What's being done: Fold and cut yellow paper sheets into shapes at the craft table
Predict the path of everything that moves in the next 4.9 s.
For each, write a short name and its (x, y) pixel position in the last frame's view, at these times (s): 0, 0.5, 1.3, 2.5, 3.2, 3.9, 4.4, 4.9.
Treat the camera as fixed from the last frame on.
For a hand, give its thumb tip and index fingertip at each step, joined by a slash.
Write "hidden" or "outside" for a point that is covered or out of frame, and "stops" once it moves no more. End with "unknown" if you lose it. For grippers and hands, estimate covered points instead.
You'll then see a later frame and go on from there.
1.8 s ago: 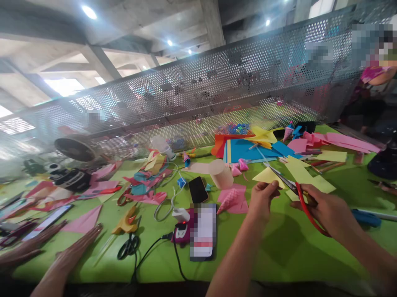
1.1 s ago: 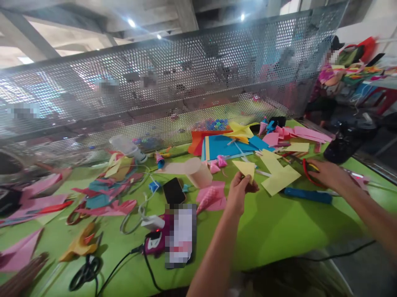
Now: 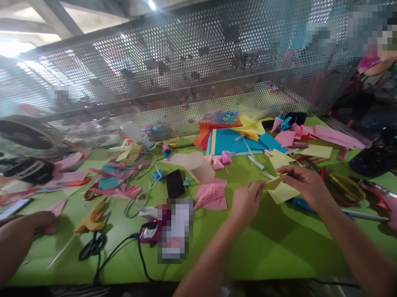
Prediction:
small yellow paper triangle: (274, 181) (274, 183) (272, 180) (273, 183) (268, 181) (253, 172) (240, 169) (240, 169)
left hand: (264, 188)/(269, 187) (263, 187)/(269, 187) (261, 184)/(259, 193) (266, 188)/(265, 195) (263, 185)/(262, 190) (247, 175)/(248, 180) (240, 176)/(238, 164) (248, 183)/(249, 173)
right hand: (280, 176)/(278, 174) (282, 176)/(282, 177) (274, 180)/(280, 185) (274, 181)/(280, 187) (267, 189)/(270, 188) (276, 178)/(274, 171) (322, 209)/(316, 199) (339, 211)/(334, 198)

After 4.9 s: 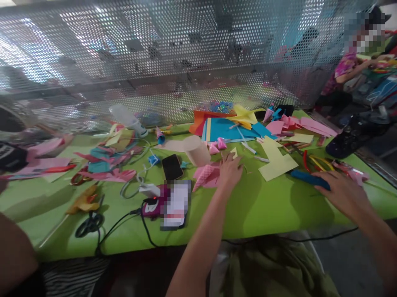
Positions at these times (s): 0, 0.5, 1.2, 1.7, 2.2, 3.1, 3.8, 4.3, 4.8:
notched yellow paper offcut: (275, 161) (275, 161) (278, 141) (277, 145) stops
large creased yellow paper sheet: (244, 115) (244, 115) (244, 115) (244, 115) (244, 115) (244, 115) (240, 108) (237, 101) (253, 149)
left hand: (242, 165)/(242, 156) (268, 181)/(267, 169) (258, 171)/(259, 165) (258, 176)/(259, 169) (261, 178)/(263, 172) (260, 182)/(261, 177) (263, 180)/(261, 178) (260, 175)/(260, 165) (228, 146)/(249, 151)
right hand: (314, 184)/(311, 175) (287, 162)/(281, 153) (284, 136)/(290, 135) (250, 135)/(247, 133) (231, 140)/(229, 135) (231, 142)/(230, 137) unknown

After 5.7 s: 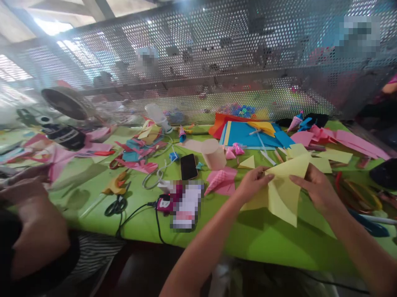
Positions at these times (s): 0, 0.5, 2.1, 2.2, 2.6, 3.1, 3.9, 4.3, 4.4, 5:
large creased yellow paper sheet: (284, 186) (288, 188) (281, 220) (279, 221) (279, 219) (276, 219) (275, 222) (275, 221) (278, 219) (308, 259)
left hand: (274, 174)/(273, 172) (271, 176)/(270, 178) (252, 209)/(244, 189) (245, 210)/(236, 185) (258, 220)/(270, 213) (268, 239)/(261, 202) (249, 221)/(254, 207) (248, 220)/(242, 193) (246, 212)/(225, 184) (264, 238)/(267, 235)
right hand: (291, 175)/(291, 162) (301, 170)/(302, 159) (305, 223)/(308, 227) (304, 223)/(309, 230) (310, 222)/(315, 205) (298, 217)/(287, 201) (300, 208)/(300, 203) (298, 206)/(295, 189) (304, 203)/(302, 182) (336, 238)/(327, 228)

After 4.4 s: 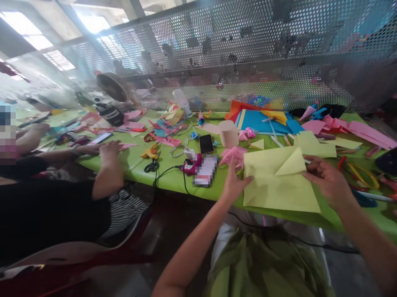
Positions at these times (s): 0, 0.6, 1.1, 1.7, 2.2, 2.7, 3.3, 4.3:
large creased yellow paper sheet: (278, 179) (295, 195) (284, 200) (286, 185) (281, 187) stops
left hand: (252, 177)/(236, 155) (265, 184)/(267, 185) (254, 210)/(264, 206) (255, 184)/(254, 177) (255, 185)/(255, 178) (253, 184)/(255, 178) (253, 182)/(254, 177) (260, 189)/(265, 186)
right hand: (302, 172)/(304, 157) (322, 192)/(317, 186) (315, 220)/(305, 209) (307, 194)/(318, 178) (306, 198)/(302, 190) (307, 197)/(303, 191) (307, 194)/(301, 189) (305, 193)/(303, 187)

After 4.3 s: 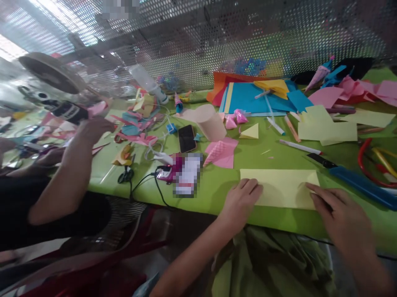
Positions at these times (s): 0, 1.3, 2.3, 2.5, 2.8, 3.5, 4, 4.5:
large creased yellow paper sheet: (280, 188) (282, 187) (280, 188) (279, 189) (279, 188) (287, 190) (287, 198) (289, 201)
left hand: (254, 193)/(262, 189) (277, 231)/(276, 199) (241, 227)/(244, 203) (248, 224)/(250, 201) (266, 233)/(269, 203) (264, 197)/(259, 165) (258, 209)/(271, 207) (249, 198)/(257, 184)
right hand: (313, 196)/(309, 185) (278, 231)/(277, 206) (304, 232)/(301, 209) (304, 230)/(301, 208) (305, 231)/(302, 209) (322, 227)/(324, 206) (326, 226)/(346, 203) (328, 216)/(330, 217)

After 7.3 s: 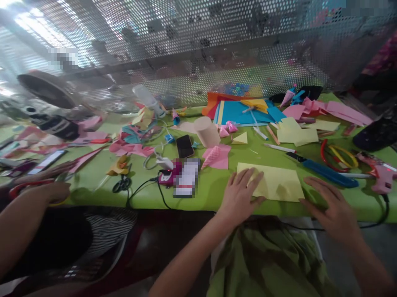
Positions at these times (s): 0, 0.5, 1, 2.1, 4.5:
large creased yellow paper sheet: (271, 182) (271, 185) (270, 185) (267, 180) (284, 93)
left hand: (264, 198)/(265, 176) (278, 212)/(281, 190) (276, 207)/(280, 189) (264, 191)/(264, 165) (244, 173)/(244, 162)
right hand: (303, 198)/(305, 181) (326, 180)/(327, 166) (321, 182)/(323, 168) (302, 194)/(299, 191) (261, 102)/(262, 101)

